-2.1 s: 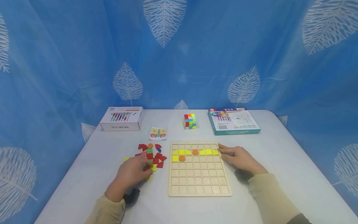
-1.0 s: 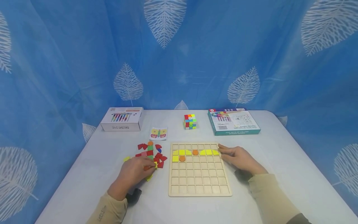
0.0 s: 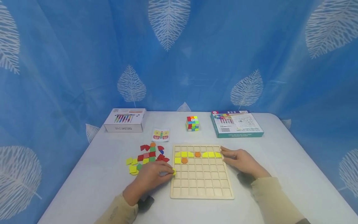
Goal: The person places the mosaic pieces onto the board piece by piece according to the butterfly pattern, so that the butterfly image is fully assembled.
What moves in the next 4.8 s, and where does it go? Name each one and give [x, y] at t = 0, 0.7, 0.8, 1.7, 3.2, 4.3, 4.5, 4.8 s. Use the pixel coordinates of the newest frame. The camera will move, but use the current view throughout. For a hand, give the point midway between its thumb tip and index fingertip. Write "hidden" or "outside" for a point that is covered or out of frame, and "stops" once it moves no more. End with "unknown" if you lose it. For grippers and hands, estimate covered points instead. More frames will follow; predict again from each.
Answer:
yellow square tile: [175, 172] [193, 162] stops
green square tile: [152, 159] [152, 159] [152, 159] [152, 159] [152, 159] [153, 162] [154, 162] [162, 161]
left hand: [175, 176] [193, 166] [193, 166] [195, 166] [139, 163] [154, 166] [155, 165] [162, 164]

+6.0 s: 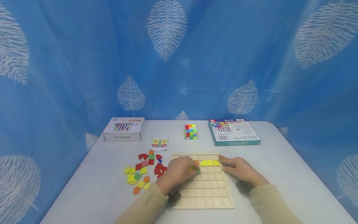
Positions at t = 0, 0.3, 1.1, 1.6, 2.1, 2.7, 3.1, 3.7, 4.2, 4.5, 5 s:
yellow square tile: [128, 170] [128, 170] [128, 170] [128, 170] [128, 170] hidden hidden [127, 169] [138, 165] [162, 171] [188, 168]
left hand: [200, 173] [200, 174] [199, 174] [198, 173] [172, 160] [135, 164] [129, 169] [126, 171] [138, 168] [162, 174] [189, 170]

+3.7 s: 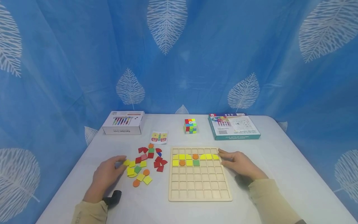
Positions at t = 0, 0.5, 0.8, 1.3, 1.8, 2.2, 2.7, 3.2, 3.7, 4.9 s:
yellow square tile: [127, 163] [138, 159] [161, 165] [187, 162] [202, 161] stops
left hand: [126, 165] [138, 162] [162, 168] [188, 165] [202, 163] [204, 165] [205, 166] [205, 166] [181, 165] [148, 174]

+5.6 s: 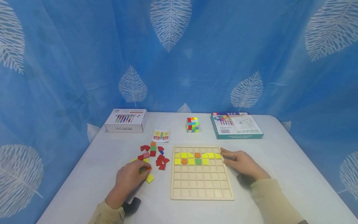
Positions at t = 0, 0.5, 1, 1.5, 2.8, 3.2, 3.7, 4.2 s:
orange round tile: [149, 170] [151, 169] [164, 167] [192, 166] [213, 163] stops
left hand: [150, 173] [152, 172] [165, 171] [192, 169] [212, 165] [215, 166] [181, 171] [143, 175]

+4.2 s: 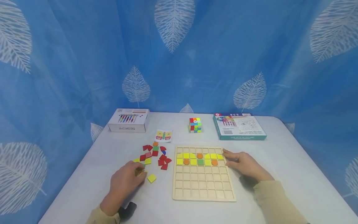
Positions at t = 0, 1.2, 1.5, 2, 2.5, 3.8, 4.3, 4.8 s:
yellow square tile: hidden [149, 172] [157, 168] [181, 163] [212, 161] [224, 164] stops
left hand: [146, 175] [149, 176] [158, 173] [181, 168] [213, 165] [223, 165] [171, 168] [152, 163]

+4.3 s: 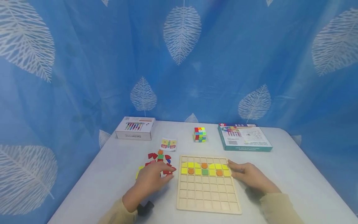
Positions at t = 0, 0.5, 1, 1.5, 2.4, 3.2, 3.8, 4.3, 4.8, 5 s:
left hand: [175, 175] [157, 170] [149, 169] [151, 171] [155, 173] [138, 165] [138, 173] [140, 177] stops

